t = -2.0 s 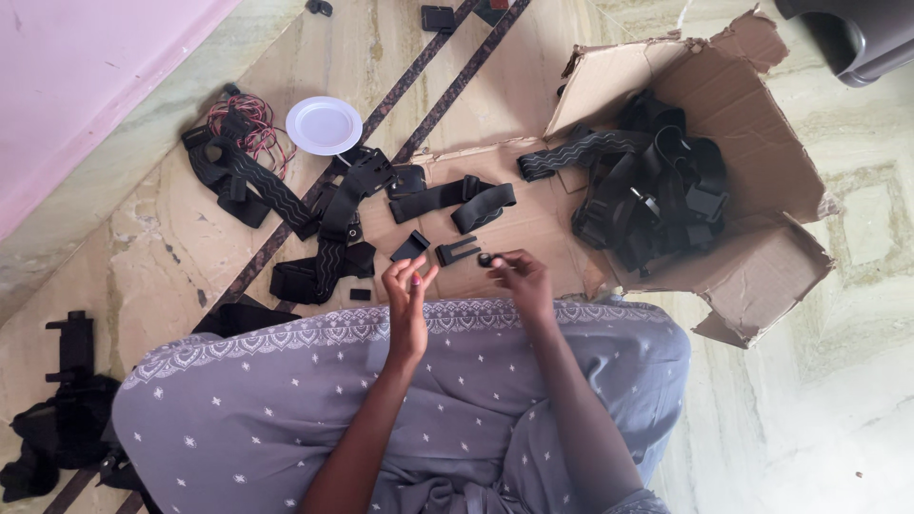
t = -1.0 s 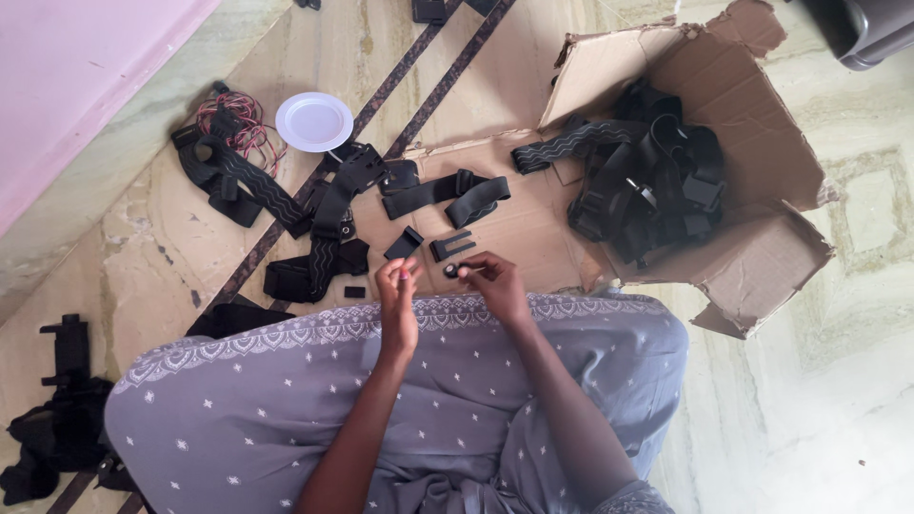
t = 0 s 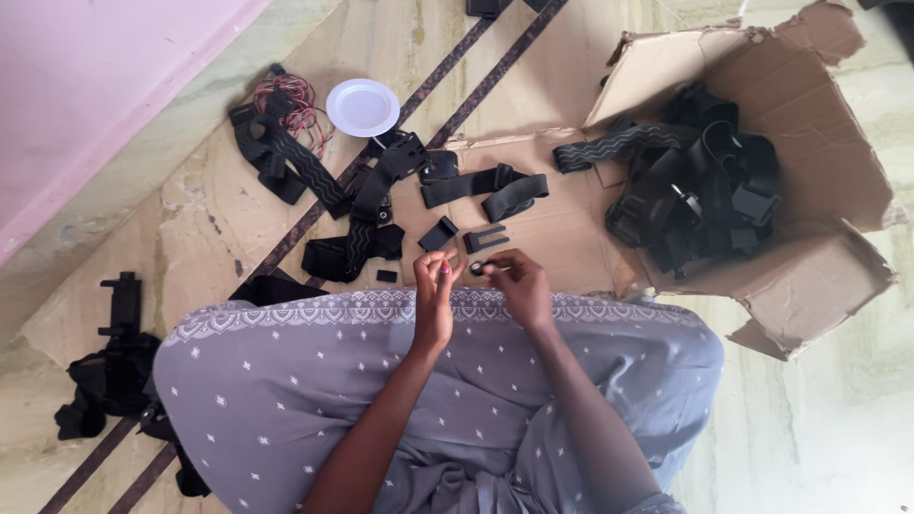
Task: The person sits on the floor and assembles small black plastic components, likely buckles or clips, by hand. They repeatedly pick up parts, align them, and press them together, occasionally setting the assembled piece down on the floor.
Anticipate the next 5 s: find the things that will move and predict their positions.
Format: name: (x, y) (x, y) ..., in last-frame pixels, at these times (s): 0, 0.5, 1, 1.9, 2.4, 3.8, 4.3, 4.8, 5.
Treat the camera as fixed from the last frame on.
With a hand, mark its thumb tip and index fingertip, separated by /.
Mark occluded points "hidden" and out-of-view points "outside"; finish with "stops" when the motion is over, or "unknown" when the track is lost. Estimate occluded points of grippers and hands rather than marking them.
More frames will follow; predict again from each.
small black plastic mount with metal nut: (480, 268) (520, 249) (470, 280) (468, 284) (470, 281) (474, 275) (478, 277) (480, 270) (482, 271)
left hand: (443, 266)/(444, 255) (428, 266)/(434, 256) (442, 269)/(443, 251) (458, 271)/(448, 249) (483, 286)/(456, 251) (471, 282)/(448, 253) (483, 290)/(459, 253) (462, 275)/(446, 252) (469, 281)/(454, 256)
right hand: (487, 267)/(489, 260) (525, 252)/(528, 249) (479, 280)/(481, 273) (471, 289)/(474, 284) (483, 283)/(480, 275) (485, 281)/(485, 272) (489, 275)/(488, 266) (488, 273)/(487, 262) (490, 272)/(489, 257)

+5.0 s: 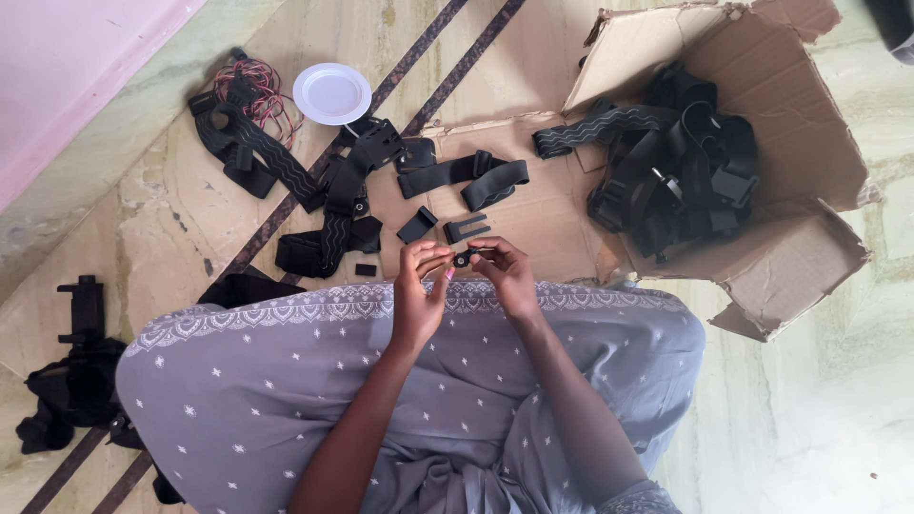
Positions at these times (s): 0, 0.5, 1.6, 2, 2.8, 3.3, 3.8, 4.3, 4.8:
left hand: (451, 269)/(435, 244) (456, 272)/(437, 246) (456, 275)/(441, 249) (454, 273)/(441, 248) (455, 273)/(440, 250) (459, 268)/(438, 245) (461, 269)/(442, 248) (471, 276)/(443, 245) (458, 270)/(443, 242)

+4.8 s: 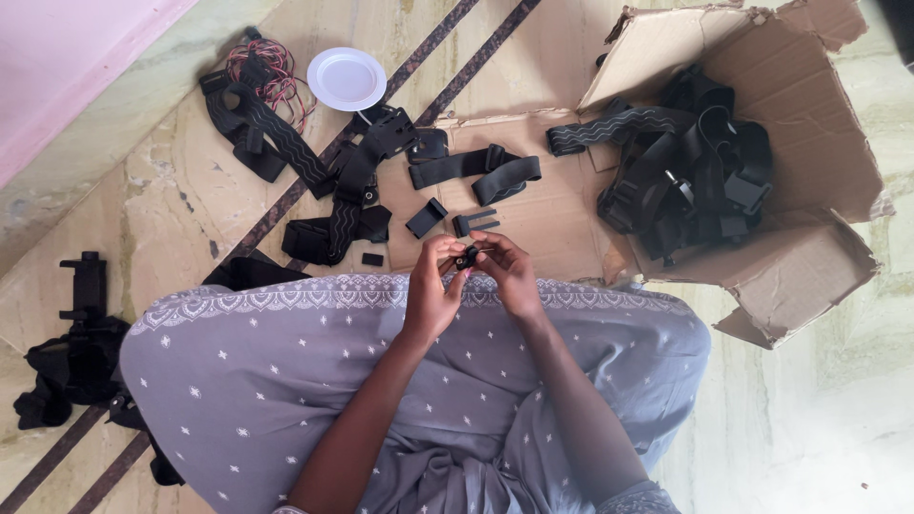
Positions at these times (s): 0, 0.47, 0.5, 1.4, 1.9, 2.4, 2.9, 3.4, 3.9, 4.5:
small black plastic mount with metal nut: (467, 257) (466, 252) (466, 253) (468, 252) (484, 244) (484, 246) (465, 245) (473, 237) (481, 232) (464, 255)
left hand: (467, 269)/(453, 239) (466, 266)/(445, 235) (468, 268)/(445, 235) (476, 263)/(451, 231) (464, 248)/(442, 224) (467, 243)/(445, 228) (480, 265)/(463, 230) (467, 256)/(452, 237) (453, 240)/(438, 224) (468, 263)/(465, 240)
right hand: (479, 256)/(473, 237) (479, 259)/(471, 244) (478, 260)/(470, 245) (474, 264)/(476, 244) (489, 254)/(493, 239) (495, 252)/(501, 242) (480, 243)/(488, 240) (488, 246)/(495, 239) (489, 243)/(494, 235) (481, 262)/(480, 245)

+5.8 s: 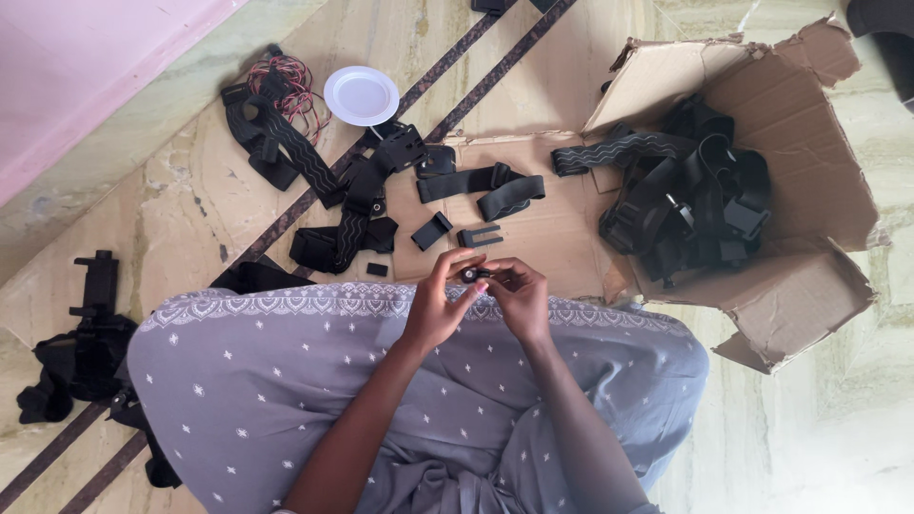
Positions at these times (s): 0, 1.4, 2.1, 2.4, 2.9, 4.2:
small black plastic mount with metal nut: (476, 274) (503, 282) (490, 301) (470, 313) (467, 311) (494, 277)
left hand: (480, 286)/(468, 254) (477, 263)/(474, 244) (472, 269)/(483, 260) (463, 264)/(483, 266) (453, 259)/(475, 266) (477, 282)/(480, 267)
right hand: (482, 281)/(485, 268) (514, 288)/(513, 272) (500, 305)/(499, 292) (470, 330)/(470, 314) (458, 324)/(455, 312) (500, 283)/(502, 270)

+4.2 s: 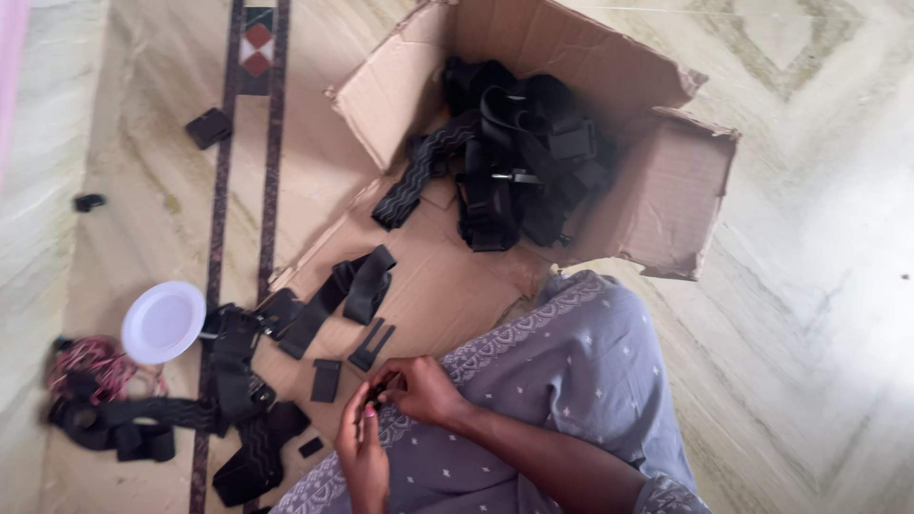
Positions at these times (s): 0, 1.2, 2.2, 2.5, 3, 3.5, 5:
small black plastic mount with metal nut: (378, 391) (380, 385) (375, 399) (374, 389) (361, 416) (379, 361) (428, 448)
left hand: (369, 408)/(365, 387) (373, 399)/(360, 389) (379, 421)/(353, 403) (350, 417)/(327, 401) (375, 412)/(344, 389) (324, 399)/(321, 392) (362, 510)/(305, 474)
right hand: (384, 399)/(377, 385) (380, 392)/(375, 382) (389, 387)/(379, 379) (384, 384)/(375, 375) (375, 401)/(362, 394) (390, 355)/(382, 349) (437, 444)/(429, 435)

